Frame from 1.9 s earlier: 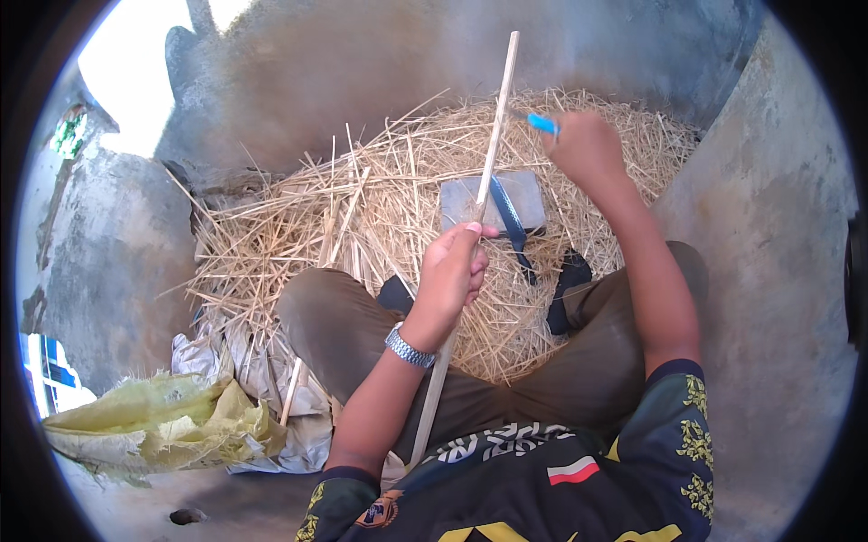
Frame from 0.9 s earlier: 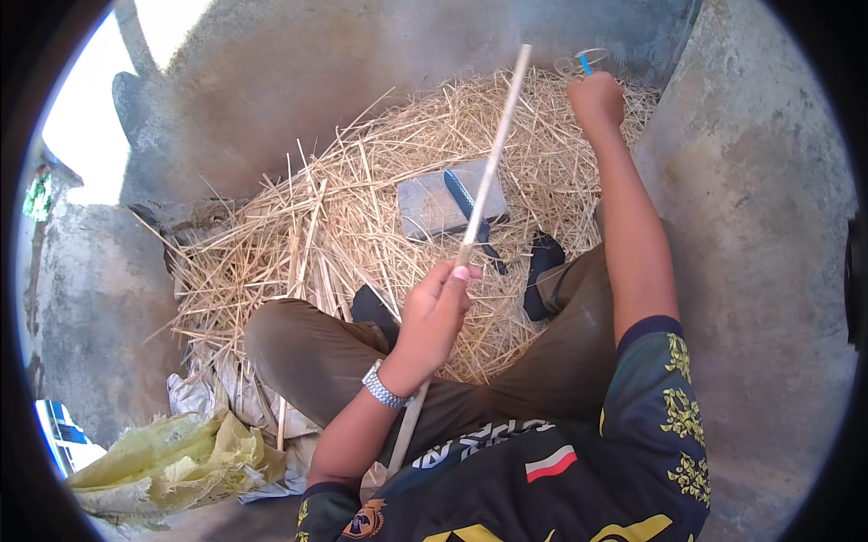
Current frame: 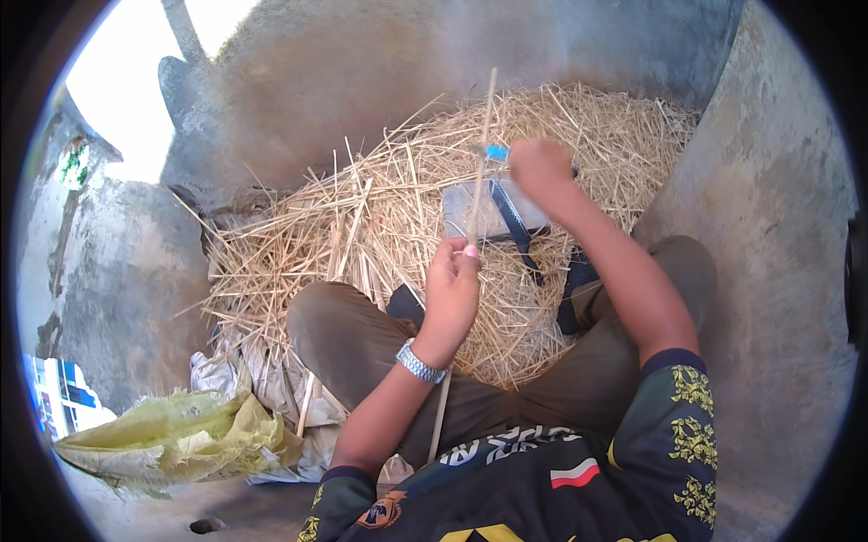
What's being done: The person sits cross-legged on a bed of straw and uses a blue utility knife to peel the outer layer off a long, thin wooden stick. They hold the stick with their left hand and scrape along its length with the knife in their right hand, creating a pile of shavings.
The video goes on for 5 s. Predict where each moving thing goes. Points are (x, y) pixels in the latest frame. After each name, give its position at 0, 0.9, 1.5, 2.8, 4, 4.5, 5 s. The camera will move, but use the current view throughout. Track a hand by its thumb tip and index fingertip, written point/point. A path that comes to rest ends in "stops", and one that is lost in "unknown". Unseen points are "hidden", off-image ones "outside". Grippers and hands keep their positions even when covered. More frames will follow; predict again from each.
long thin wooden stick: (471, 244) (517, 260) (517, 300) (509, 307) (500, 300) (528, 311) (502, 284)
blue utility knife: (505, 154) (572, 144) (623, 120) (591, 133) (572, 131) (647, 97) (565, 120)
silver metal wristwatch: (419, 364) (438, 370) (433, 409) (433, 418) (429, 428) (444, 449) (434, 433)
left hand: (475, 249)/(477, 248) (514, 277)/(512, 275) (511, 325)/(509, 320) (506, 323)/(507, 304) (497, 322)/(499, 298) (521, 345)/(516, 314) (499, 316)/(491, 286)
right hand: (524, 159)/(525, 162) (585, 150)/(585, 152) (621, 133)/(625, 137) (607, 148)/(608, 148) (588, 146)/(590, 147) (645, 118)/(646, 121) (576, 129)/(579, 134)

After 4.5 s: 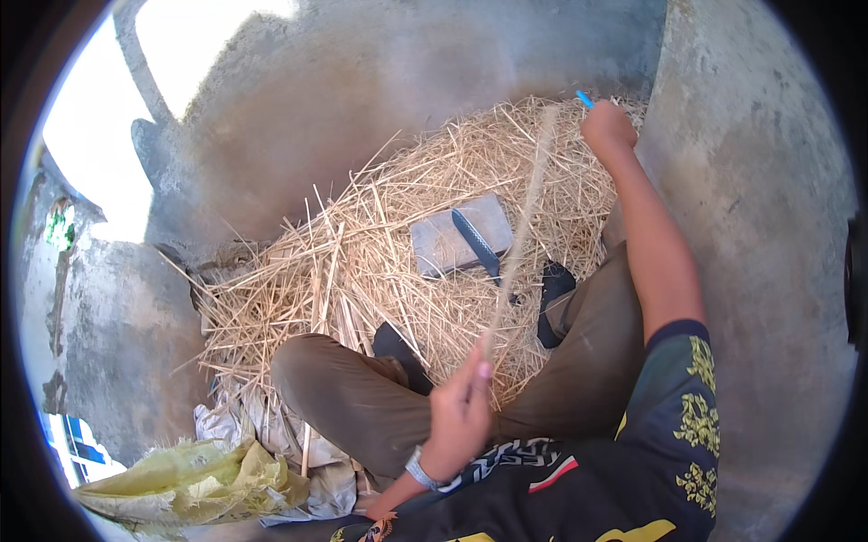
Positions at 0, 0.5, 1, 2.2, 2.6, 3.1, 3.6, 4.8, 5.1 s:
long thin wooden stick: (490, 336) (460, 314) (443, 310) (460, 327) (444, 296) (407, 265) (410, 285) (418, 271) (422, 263)
blue utility knife: (589, 103) (507, 144) (596, 91) (609, 100) (487, 141) (548, 104) (419, 316) (405, 314) (399, 325)
silver metal wristwatch: (426, 473) (415, 459) (403, 450) (406, 460) (409, 447) (364, 397) (369, 318) (395, 307) (395, 314)
left hand: (486, 369)/(479, 341) (461, 344)/(451, 317) (445, 336)/(437, 310) (459, 355)/(454, 331) (448, 328)/(438, 302) (414, 270)/(420, 253) (397, 222)/(407, 226) (402, 226)/(408, 230) (411, 228)/(415, 233)
right hand: (589, 124)/(591, 127) (518, 151)/(522, 155) (588, 105)/(589, 108) (596, 116)/(599, 119) (498, 145)/(503, 144) (530, 112)/(541, 123) (393, 332)/(387, 308) (388, 328)/(383, 309) (402, 330)/(387, 315)

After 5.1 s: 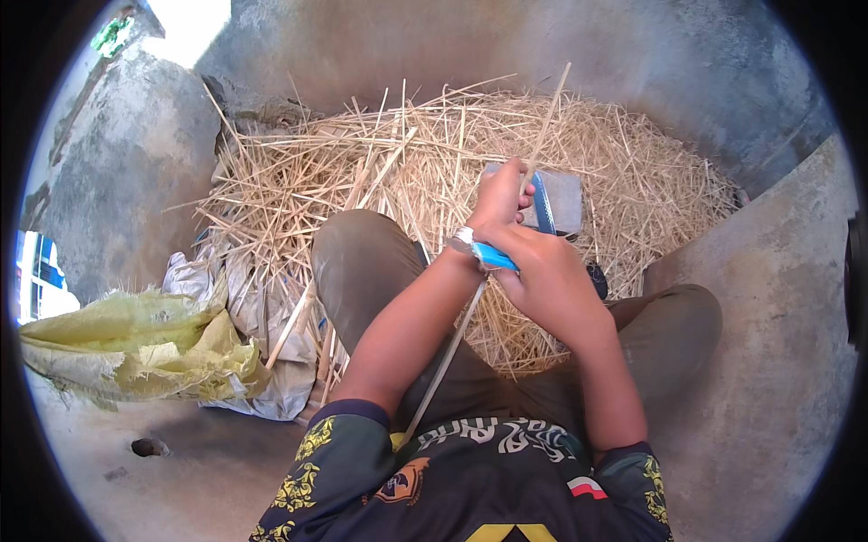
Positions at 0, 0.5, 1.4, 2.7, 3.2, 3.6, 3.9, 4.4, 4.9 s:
long thin wooden stick: (515, 206) (493, 234) (512, 204) (378, 141) (399, 97) (405, 97) stops
blue utility knife: (496, 257) (500, 278) (496, 263) (535, 93) (529, 148) (524, 139) (525, 131) (525, 130) (515, 119)
silver metal wristwatch: (462, 241) (454, 233) (462, 242) (518, 110) (510, 126) (509, 127) (511, 127) (508, 127) (502, 119)
left hand: (525, 167)/(520, 174) (510, 156)/(515, 168) (533, 155)/(526, 163) (392, 100)/(398, 98) (411, 73)/(409, 76) (417, 70)/(416, 72) (413, 70)/(412, 72) (418, 68)/(416, 70) (419, 65)/(418, 71)
right hand: (495, 264)/(490, 242) (513, 279)/(508, 260) (476, 268)/(495, 253) (520, 90)/(517, 94) (519, 143)/(516, 147) (521, 142)/(527, 147) (515, 136)/(517, 133) (511, 132)/(514, 133) (503, 123)/(511, 127)

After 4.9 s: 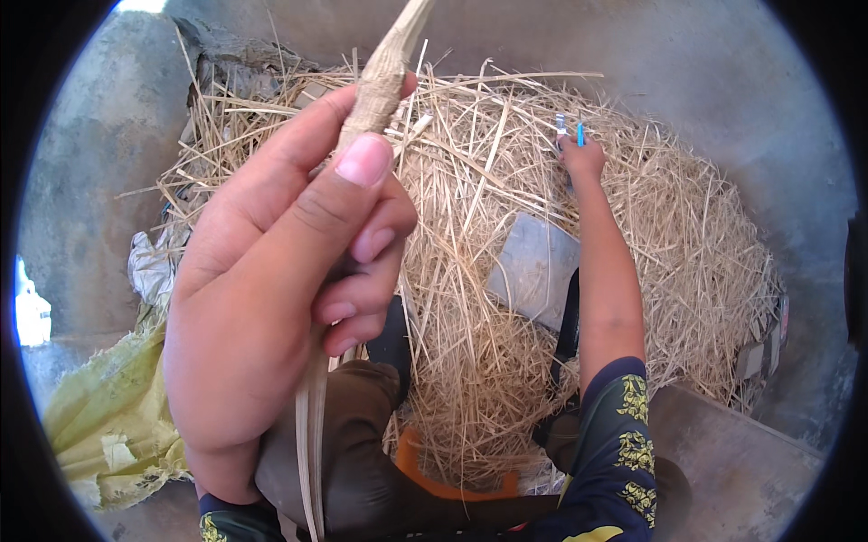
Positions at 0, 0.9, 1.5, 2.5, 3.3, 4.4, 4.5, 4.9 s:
long thin wooden stick: (336, 230) (364, 225) (372, 207) (392, 212) (346, 324) (539, 466) (545, 468) (537, 484)
blue utility knife: (580, 138) (589, 138) (591, 150) (616, 155) (690, 191) (635, 402) (625, 406) (674, 346)
silver metal wristwatch: (562, 130) (569, 160) (572, 160) (583, 156) (584, 166) stops
left hand: (378, 129)/(404, 100) (414, 135)/(423, 95) (411, 136)/(424, 100) (446, 139)/(443, 104) (415, 184)/(442, 152) (560, 476)/(547, 460) (559, 479)/(542, 462) (546, 501)/(528, 482)
right hand: (561, 139)/(570, 146) (573, 136)/(580, 147) (575, 130)/(578, 136) (603, 136)/(604, 142) (657, 194)/(657, 202) (618, 409)/(627, 410) (620, 408)/(624, 413) (688, 369)/(682, 369)

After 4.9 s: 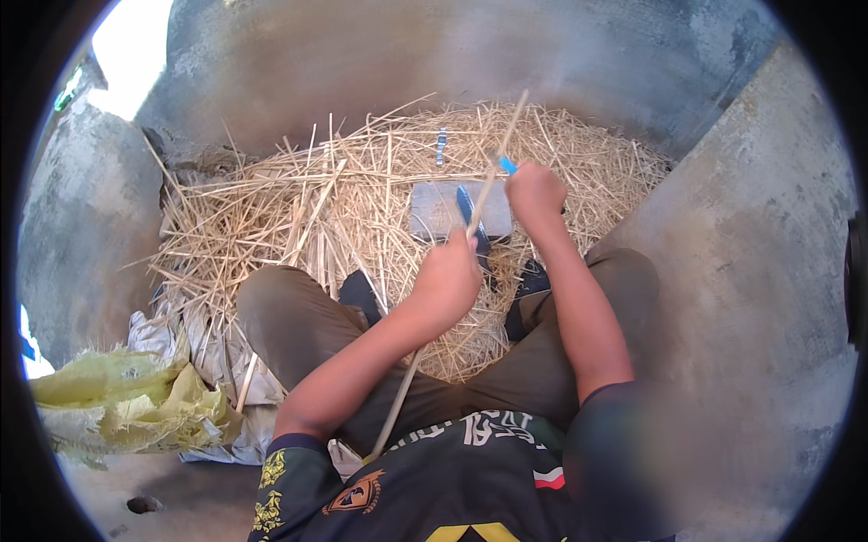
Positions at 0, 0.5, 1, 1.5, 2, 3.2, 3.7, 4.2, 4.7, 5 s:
long thin wooden stick: (465, 247) (481, 224) (471, 236) (514, 266) (472, 232) (478, 247) (394, 217) (405, 218) (408, 221) (413, 223)
blue utility knife: (511, 168) (536, 180) (508, 194) (595, 141) (508, 189) (602, 136) (481, 183) (471, 190) stops
left hand: (478, 252)/(465, 259) (486, 220)/(486, 238) (482, 225)/(486, 240) (515, 259)/(510, 286) (478, 225)/(476, 251) (496, 258)/(480, 266) (443, 183)/(422, 169) (448, 188)/(422, 164) (442, 179)/(425, 162) (445, 189)/(431, 172)
right hand: (529, 171)/(534, 180) (539, 182)/(551, 188) (510, 184)/(516, 190) (587, 151)/(592, 162) (507, 190)/(509, 189) (595, 151)/(601, 157) (491, 181)/(497, 179) stops

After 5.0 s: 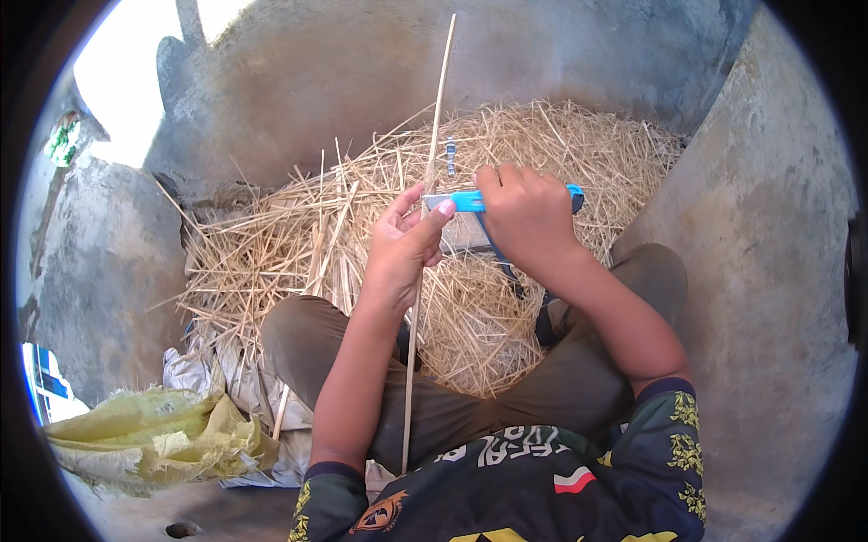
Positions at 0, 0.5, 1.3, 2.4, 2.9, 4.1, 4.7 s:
long thin wooden stick: (422, 244) (426, 242) (424, 248) (433, 242) (448, 248) (456, 257) (463, 254)
blue utility knife: (480, 201) (506, 169) (485, 200) (505, 181) (502, 182) (488, 200) (496, 187)
left hand: (449, 206)/(435, 188) (457, 221)/(450, 201) (460, 213)/(426, 189) (442, 205)/(454, 208) (454, 206)/(461, 215) (457, 224)/(475, 236) (456, 223)/(476, 251)
right hand: (497, 195)/(499, 193) (524, 166)/(528, 164) (501, 191)/(503, 191) (499, 172)/(513, 187) (492, 167)/(504, 190) (488, 174)/(501, 198) (491, 167)/(508, 195)

